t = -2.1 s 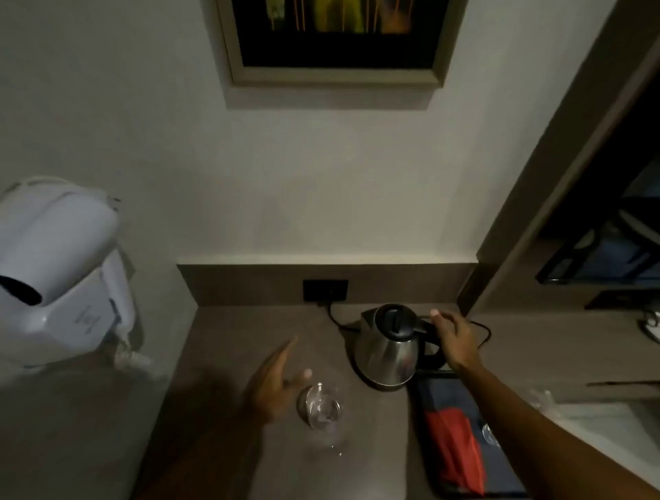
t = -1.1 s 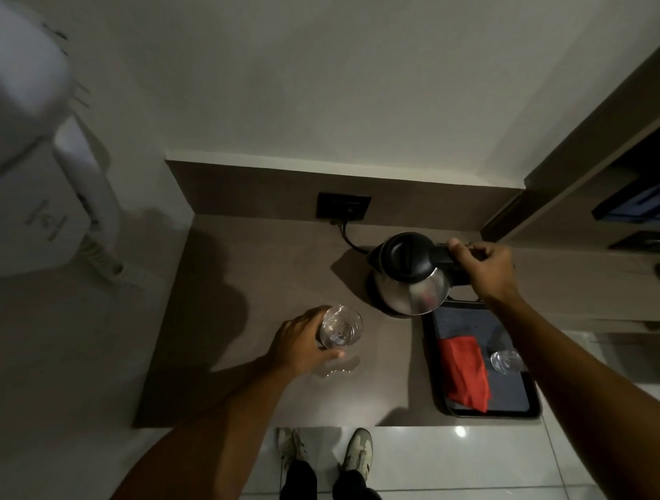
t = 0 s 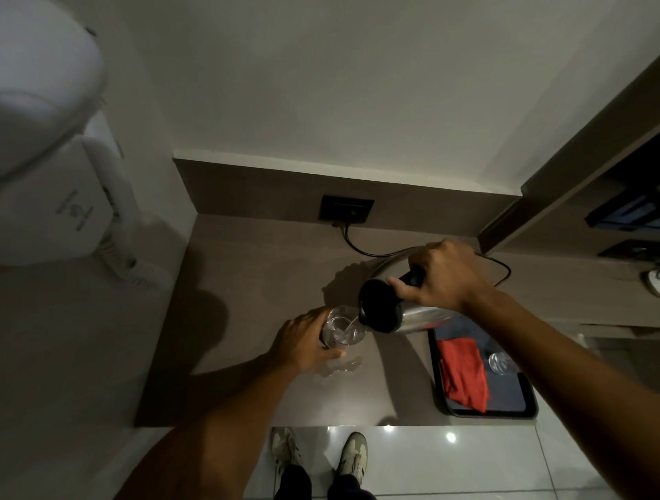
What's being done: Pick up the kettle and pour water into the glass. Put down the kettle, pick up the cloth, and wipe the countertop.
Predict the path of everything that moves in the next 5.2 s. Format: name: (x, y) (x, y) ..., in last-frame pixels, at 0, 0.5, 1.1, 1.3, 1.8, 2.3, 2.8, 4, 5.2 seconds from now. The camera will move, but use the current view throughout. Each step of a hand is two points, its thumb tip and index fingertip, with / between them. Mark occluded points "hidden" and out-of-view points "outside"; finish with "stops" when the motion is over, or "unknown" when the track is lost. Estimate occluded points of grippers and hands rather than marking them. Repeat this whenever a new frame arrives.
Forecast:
steel electric kettle with black lid and handle: (406, 299) (412, 298) (415, 291) (415, 293) (416, 295) (415, 294) (409, 297) (412, 271) (421, 272)
right hand: (388, 277)/(427, 281) (386, 275)/(427, 279) (383, 264)/(427, 269) (384, 265)/(428, 270) (382, 266)/(427, 269) (379, 265)/(425, 270) (372, 271)/(418, 275) (469, 242)/(462, 265) (481, 262)/(494, 259)

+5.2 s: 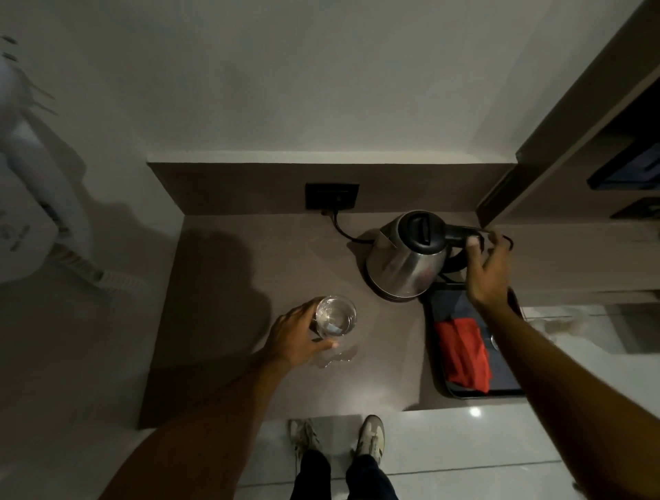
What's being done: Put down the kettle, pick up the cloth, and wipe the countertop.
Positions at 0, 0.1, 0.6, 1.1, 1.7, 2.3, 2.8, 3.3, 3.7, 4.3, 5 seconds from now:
red cloth: (464, 353) (464, 353) (458, 341) (411, 324) (362, 341) (296, 372) (290, 355) (373, 351) (359, 355) (307, 382) (461, 331)
left hand: (338, 345)/(323, 297) (339, 346)/(323, 298) (339, 347)/(327, 302) (286, 336)/(269, 303) (274, 344)/(261, 311) (269, 342)/(261, 311) (256, 336)/(259, 314) (259, 335)/(259, 314) (261, 337)/(259, 313) (266, 339)/(260, 313) (276, 344)/(264, 313)
right hand: (470, 239)/(487, 234) (455, 279)/(482, 264) (446, 350)/(456, 325) (408, 337)/(413, 313) (356, 358)/(368, 336) (296, 388)/(301, 363) (284, 378)/(285, 349) (372, 377)/(373, 347) (349, 378)/(357, 349) (313, 408)/(301, 378) (454, 339)/(468, 320)

